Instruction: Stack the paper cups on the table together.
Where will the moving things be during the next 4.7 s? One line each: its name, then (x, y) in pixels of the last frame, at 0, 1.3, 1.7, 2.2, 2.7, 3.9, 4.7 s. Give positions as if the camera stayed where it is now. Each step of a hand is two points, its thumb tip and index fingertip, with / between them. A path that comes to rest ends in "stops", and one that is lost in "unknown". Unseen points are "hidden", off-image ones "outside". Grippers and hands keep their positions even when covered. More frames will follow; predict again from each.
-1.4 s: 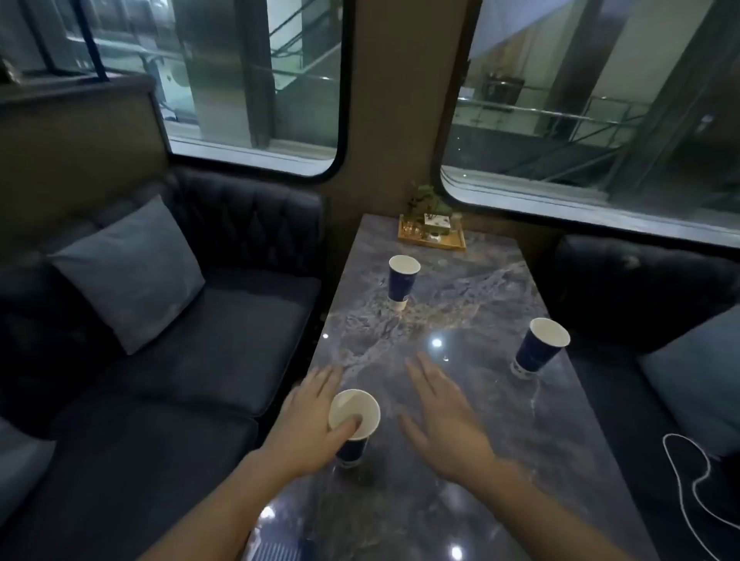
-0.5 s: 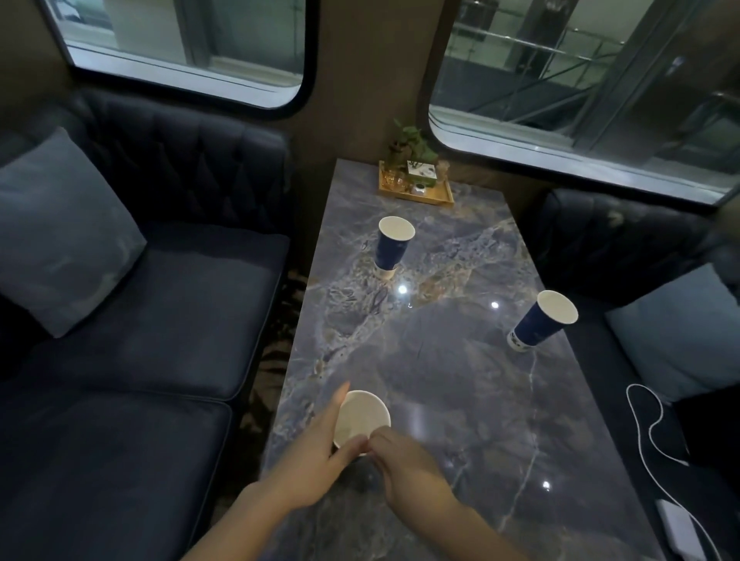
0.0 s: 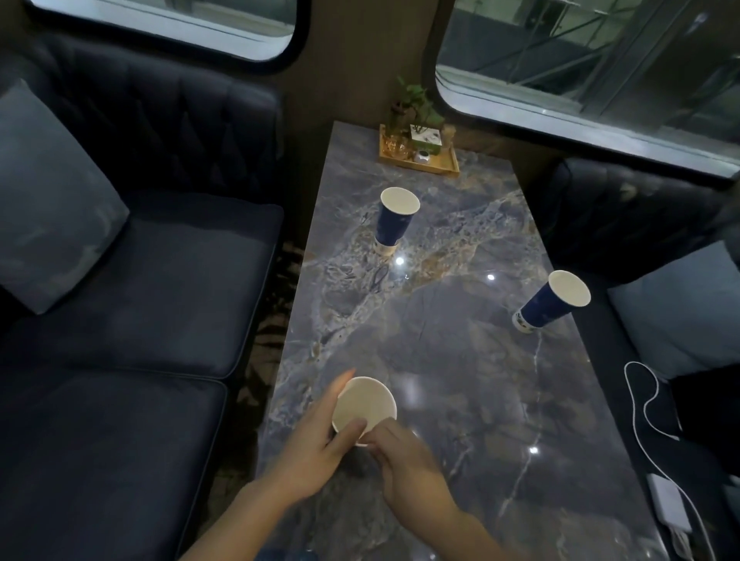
blue paper cup: (364, 412) (375, 366) (376, 364) (373, 381) (372, 403) (403, 434) (398, 435)
blue paper cup: (550, 301) (550, 301) (550, 299) (535, 305) (519, 320) (460, 385) (427, 392)
left hand: (367, 418)/(356, 371) (393, 392)/(374, 353) (392, 391)/(376, 350) (391, 412)/(371, 369) (390, 442)/(366, 396) (420, 487)/(398, 425) (419, 483)/(396, 420)
right hand: (369, 446)/(354, 440) (532, 332)/(537, 311) (548, 317)/(550, 303) (554, 322)/(543, 312) (560, 337)/(548, 327) (516, 383)/(486, 370) (448, 418)/(425, 402)

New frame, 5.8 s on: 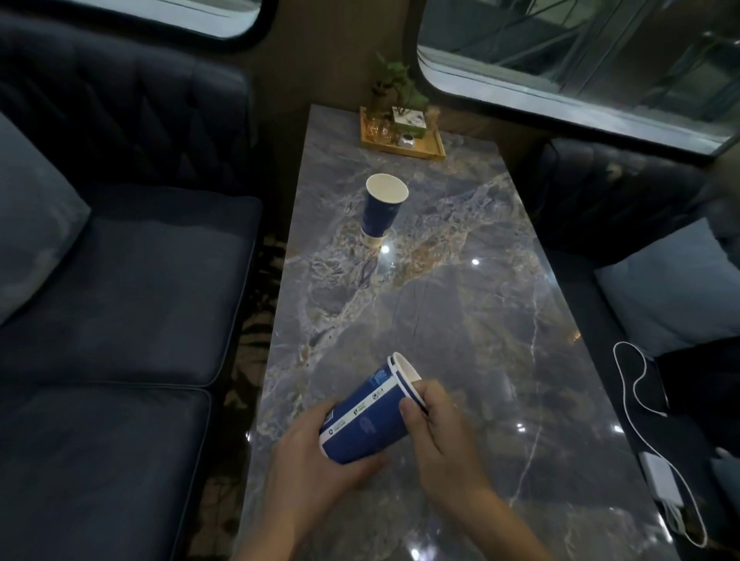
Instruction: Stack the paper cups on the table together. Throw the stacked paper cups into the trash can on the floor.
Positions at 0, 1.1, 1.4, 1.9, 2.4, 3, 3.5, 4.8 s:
blue paper cup: (364, 419) (313, 359) (308, 360) (310, 369) (321, 403) (380, 455) outside outside
blue paper cup: (405, 375) (331, 307) (324, 307) (328, 318) (346, 361) (451, 452) outside outside
blue paper cup: (382, 207) (382, 207) (380, 205) (385, 222) (395, 295) (481, 416) outside outside
left hand: (390, 462)/(353, 410) (326, 368)/(300, 346) (319, 364)/(293, 344) (322, 382)/(293, 358) (342, 446)/(304, 407) outside/(381, 497) outside outside
right hand: (405, 400)/(399, 405) (381, 256)/(378, 237) (378, 226)/(378, 207) (388, 234)/(388, 220) (432, 277)/(434, 281) (545, 449)/(581, 467) outside outside

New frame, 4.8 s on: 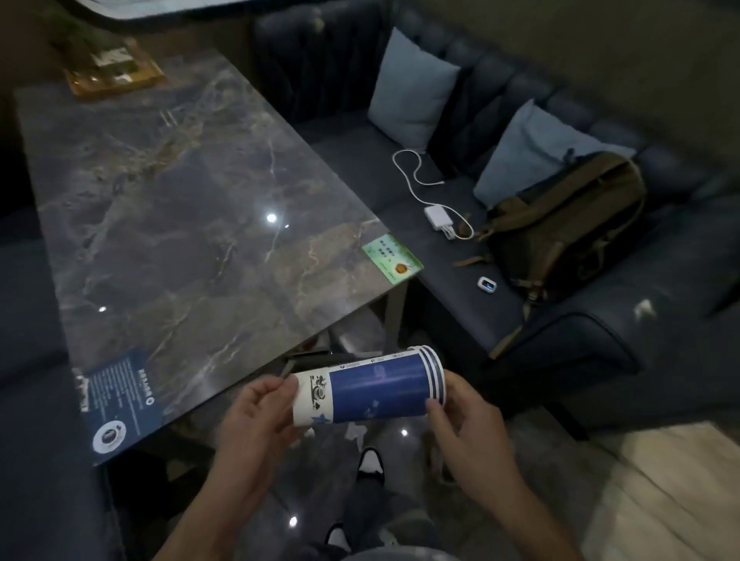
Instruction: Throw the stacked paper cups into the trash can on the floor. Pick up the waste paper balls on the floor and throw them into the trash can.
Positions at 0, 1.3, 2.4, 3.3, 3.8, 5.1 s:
blue paper cup: (361, 389) (514, 486) (466, 457) (464, 449) (464, 449) hidden
blue paper cup: (430, 375) (617, 485) (500, 442) hidden hidden hidden
blue paper cup: (438, 374) (641, 482) (504, 438) hidden hidden hidden
left hand: (299, 385)/(293, 384) (508, 480)/(522, 480) (455, 456)/(449, 453) (446, 456)/(451, 455) (411, 473)/(409, 474) (329, 466)/(320, 449)
right hand: (430, 402)/(425, 369) (627, 504)/(607, 482) (507, 449)/(501, 446) (497, 447)/(491, 445) (465, 449)/(467, 451) (364, 441)/(357, 430)

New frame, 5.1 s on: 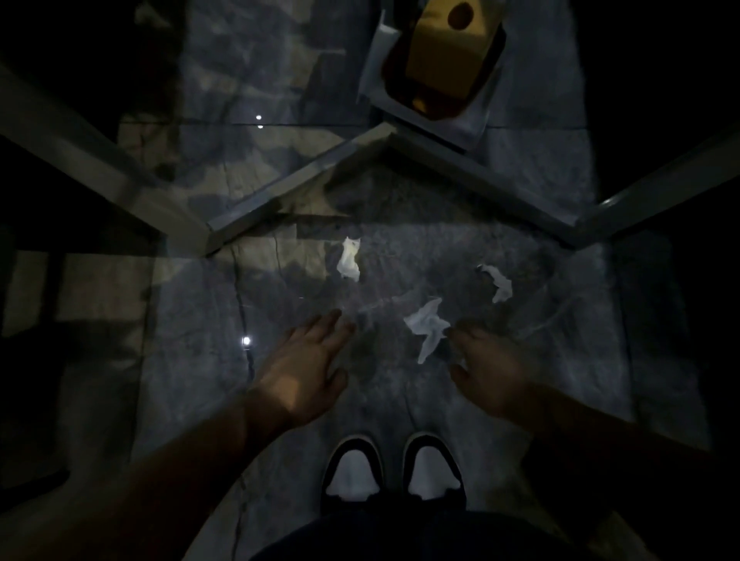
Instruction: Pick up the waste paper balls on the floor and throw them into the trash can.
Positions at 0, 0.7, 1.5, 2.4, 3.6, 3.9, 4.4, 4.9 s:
large crumpled white tissue: (428, 327) (424, 326) (441, 297) (388, 294) (380, 306) stops
curled white tissue scrap: (497, 282) (497, 282) (497, 282) (497, 282) (497, 282) (490, 272) (494, 273) (484, 268)
left hand: (351, 365)/(353, 316) (358, 297)/(364, 273) (362, 277)/(358, 267) (374, 262)/(410, 274) (373, 271)/(397, 277) (378, 270)/(400, 274) (380, 274)/(398, 286) (378, 276)/(395, 282)
right hand: (450, 365)/(444, 333) (436, 338)/(430, 322) (450, 300)/(449, 295) (400, 293)/(399, 286) (430, 293)/(431, 288) (469, 284)/(478, 304) (463, 306)/(475, 275) (464, 303)/(485, 269)

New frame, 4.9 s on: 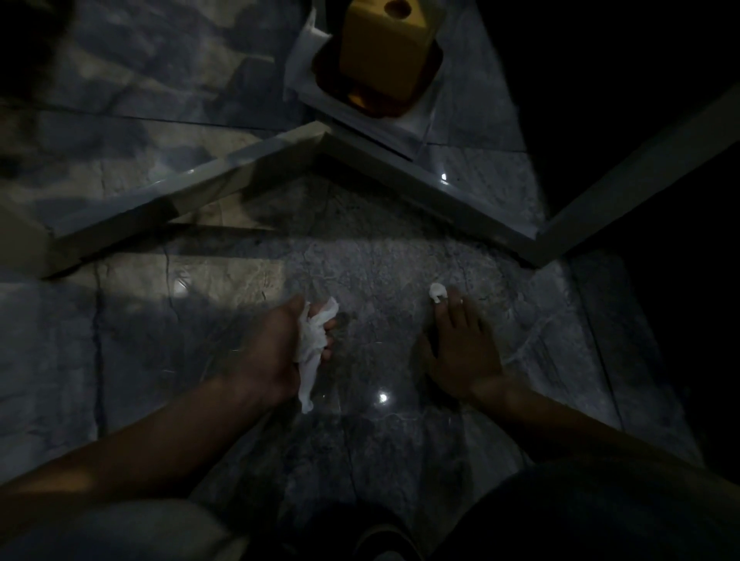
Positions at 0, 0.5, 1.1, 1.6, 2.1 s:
large crumpled white tissue: (311, 345) (312, 344) (311, 348) outside outside
curled white tissue scrap: (438, 293) (359, 288) (368, 323) (739, 490) outside
left hand: (306, 296)/(330, 305) (309, 289)/(351, 307) (320, 295)/(330, 321) (520, 434)/(588, 476) outside
right hand: (420, 332)/(441, 289) (369, 334)/(360, 283) (362, 323)/(357, 310) outside outside

